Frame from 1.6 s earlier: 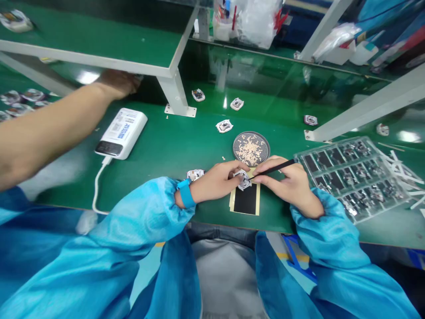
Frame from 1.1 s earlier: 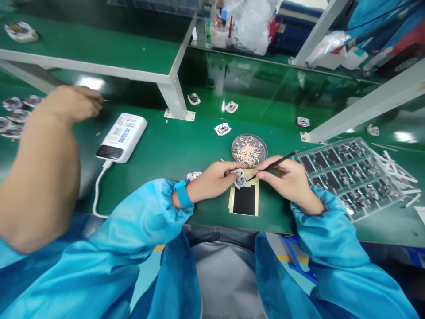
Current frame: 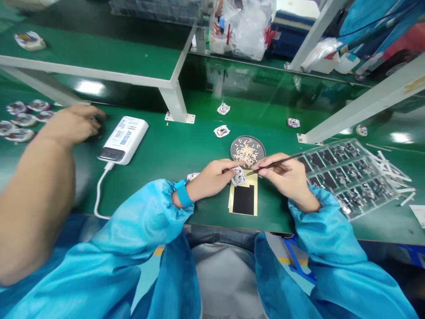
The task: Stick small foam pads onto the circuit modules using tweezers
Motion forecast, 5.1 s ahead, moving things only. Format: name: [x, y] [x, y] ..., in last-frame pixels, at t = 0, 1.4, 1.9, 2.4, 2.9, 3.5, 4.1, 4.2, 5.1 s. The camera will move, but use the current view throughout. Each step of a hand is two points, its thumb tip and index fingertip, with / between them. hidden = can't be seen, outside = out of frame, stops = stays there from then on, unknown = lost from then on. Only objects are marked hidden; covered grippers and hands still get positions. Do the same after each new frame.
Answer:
black tweezers: [274, 164] [352, 144] [331, 141] [267, 152] [260, 156] [261, 156] [262, 156] [263, 157] [253, 152]
white plastic module housing: [238, 175] [253, 175] [251, 178] [238, 159] [241, 159] [240, 158] [242, 157] [242, 157] [237, 157]
small circuit board: hidden hidden [319, 149] [245, 162] [241, 160] [240, 160] [241, 158] [241, 159] [237, 158]
left hand: [237, 170]/[247, 164] [247, 176]/[241, 168] [249, 174]/[245, 171] [230, 158]/[240, 152] [232, 170]/[244, 152] [240, 167]/[244, 150] [244, 170]/[243, 152] [244, 170]/[244, 152] [236, 163]/[241, 155]
right hand: [259, 174]/[262, 166] [335, 147]/[345, 155] [315, 152]/[318, 153] [249, 167]/[250, 165] [244, 164]/[247, 169] [243, 163]/[247, 162] [245, 162]/[244, 156] [243, 163]/[244, 157] [234, 160]/[237, 160]

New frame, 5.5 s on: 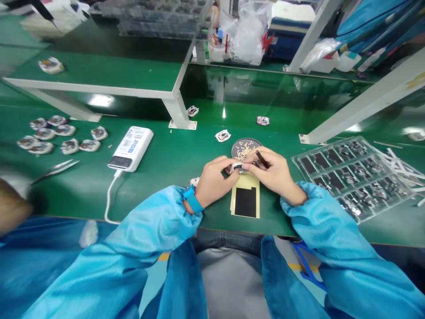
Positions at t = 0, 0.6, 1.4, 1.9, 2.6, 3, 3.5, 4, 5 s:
black tweezers: [262, 159] [248, 169] [267, 161] [266, 165] [268, 165] [267, 171] [266, 173] [266, 173] [290, 160]
white plastic module housing: [238, 167] [236, 166] [201, 110] stops
white plastic module housing: [192, 111] [192, 111] [220, 147] [239, 171] [236, 184] [235, 185] [235, 186] [236, 185] [244, 181]
small circuit board: [238, 166] [235, 166] [212, 129] [199, 110] [199, 110] [199, 110] [199, 110] [199, 110] hidden
left hand: [236, 170]/[243, 165] [235, 171]/[241, 167] [210, 109]/[202, 107] [236, 181]/[249, 169] [241, 183]/[245, 183] [238, 184]/[244, 179] [238, 184]/[244, 179] [237, 184]/[244, 180] [239, 181]/[242, 173]
right hand: [245, 165]/[246, 164] [245, 172]/[241, 169] [264, 152]/[263, 162] [256, 174]/[258, 173] [255, 174]/[259, 172] [252, 179]/[252, 178] [251, 180]/[250, 178] [252, 183]/[251, 180] [288, 160]/[281, 166]

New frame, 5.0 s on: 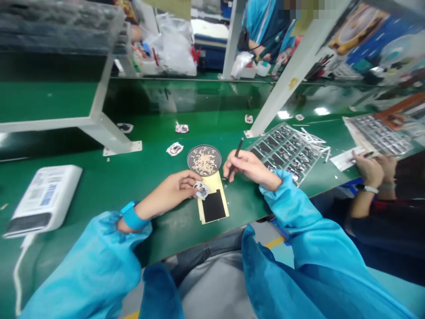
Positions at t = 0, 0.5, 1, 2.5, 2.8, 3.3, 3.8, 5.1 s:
black tweezers: [235, 158] [284, 128] [286, 131] [211, 158] [210, 157] [211, 158] [208, 160] [205, 166]
white plastic module housing: [201, 190] [198, 183] [164, 180] [172, 170] [171, 171] [174, 170] [180, 170] [183, 173]
small circuit board: hidden hidden [256, 135] [173, 170] [172, 170] [175, 170] [180, 169] [183, 173]
left hand: [201, 190]/[203, 181] [200, 185]/[200, 173] [196, 176]/[194, 165] [197, 174]/[194, 158] [196, 173]/[193, 157] [198, 174]/[196, 160] [197, 173]/[198, 165] [196, 175]/[199, 164]
right hand: [232, 159]/[231, 165] [276, 133]/[285, 135] [264, 135]/[270, 128] [196, 166]/[204, 171] [196, 165]/[203, 170] [195, 169]/[200, 163] [191, 171]/[198, 171] [201, 171]/[198, 168]

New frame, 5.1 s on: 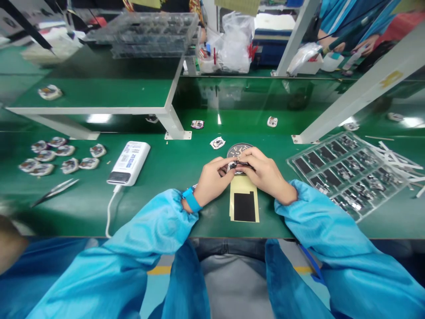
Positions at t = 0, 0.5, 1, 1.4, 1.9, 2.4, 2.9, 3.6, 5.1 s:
black tweezers: [244, 164] [260, 153] [258, 168] [262, 169] [269, 166] [276, 166] [266, 172] stops
white plastic module housing: [233, 167] [223, 122] [208, 124] stops
white and purple module housing: [197, 124] [208, 133] [221, 143] [232, 152] [234, 186] [230, 182] stops
small circuit board: [233, 167] [223, 122] [208, 124] stops
left hand: [233, 171]/[238, 160] [219, 121]/[212, 116] [202, 126]/[196, 124] [235, 162]/[234, 146] [236, 196]/[243, 179] [238, 181]/[237, 175] [238, 180]/[237, 174] [237, 181]/[237, 174] [241, 183]/[240, 172]
right hand: [240, 168]/[237, 164] [254, 152]/[250, 154] [250, 175]/[251, 173] [254, 178]/[256, 174] [260, 176]/[262, 172] [263, 170]/[266, 168] [252, 178]/[252, 175] [251, 178]/[250, 176] [251, 176]/[254, 170]

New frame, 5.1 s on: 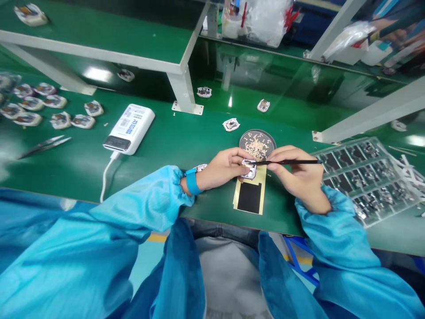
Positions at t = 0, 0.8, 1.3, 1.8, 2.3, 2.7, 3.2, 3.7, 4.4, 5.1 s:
black tweezers: [287, 162] [285, 151] [384, 150] [382, 181] [338, 171] [284, 157] [272, 159] [271, 156] [274, 157] [269, 154]
white and purple module housing: [248, 168] [248, 167] [247, 165] [246, 169] [245, 169] [243, 156] [247, 157] stops
left hand: [254, 172]/[253, 160] [247, 169]/[253, 161] [252, 168]/[247, 155] [257, 171]/[251, 164] [254, 161]/[250, 164] [242, 150]/[249, 147] [246, 167]/[255, 147] [250, 165]/[255, 148] [255, 165]/[253, 147] [252, 161]/[257, 148]
right hand: [268, 167]/[274, 161] [270, 152]/[273, 153] [382, 140]/[349, 155] [357, 181]/[368, 190] unknown

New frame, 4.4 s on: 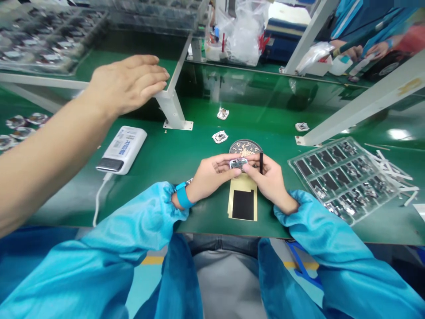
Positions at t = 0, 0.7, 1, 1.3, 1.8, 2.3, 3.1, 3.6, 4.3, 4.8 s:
black tweezers: [261, 164] [256, 162] [256, 162] [259, 162] [267, 158] [257, 170] [246, 171] [270, 154] [269, 166] [279, 156]
white and purple module housing: [238, 164] [236, 166] [239, 166] [241, 166] [241, 167] [235, 167] [231, 171] [232, 114] [222, 111] [222, 111]
white plastic module housing: [222, 113] [222, 113] [222, 113] [222, 113] [222, 113] [222, 113] [222, 113] [222, 113] [222, 113] [233, 127]
small circuit board: [238, 164] [236, 165] [239, 165] [241, 165] [241, 167] [235, 166] [231, 171] [232, 114] [222, 111] [222, 111]
left hand: [243, 174]/[242, 156] [241, 170]/[244, 157] [240, 169]/[245, 163] [242, 168]/[245, 163] [240, 169]/[242, 163] [236, 170]/[242, 165] [234, 172]/[238, 173] [225, 112]/[220, 108] [219, 127]/[215, 123] [230, 134]/[224, 120]
right hand: [242, 166]/[245, 159] [236, 166]/[240, 166] [237, 165]/[244, 167] [239, 164]/[245, 166] [252, 157]/[251, 161] [244, 172]/[243, 168] [241, 175]/[239, 171] [265, 152]/[257, 152] [258, 173]/[260, 171] [267, 166]/[268, 164]

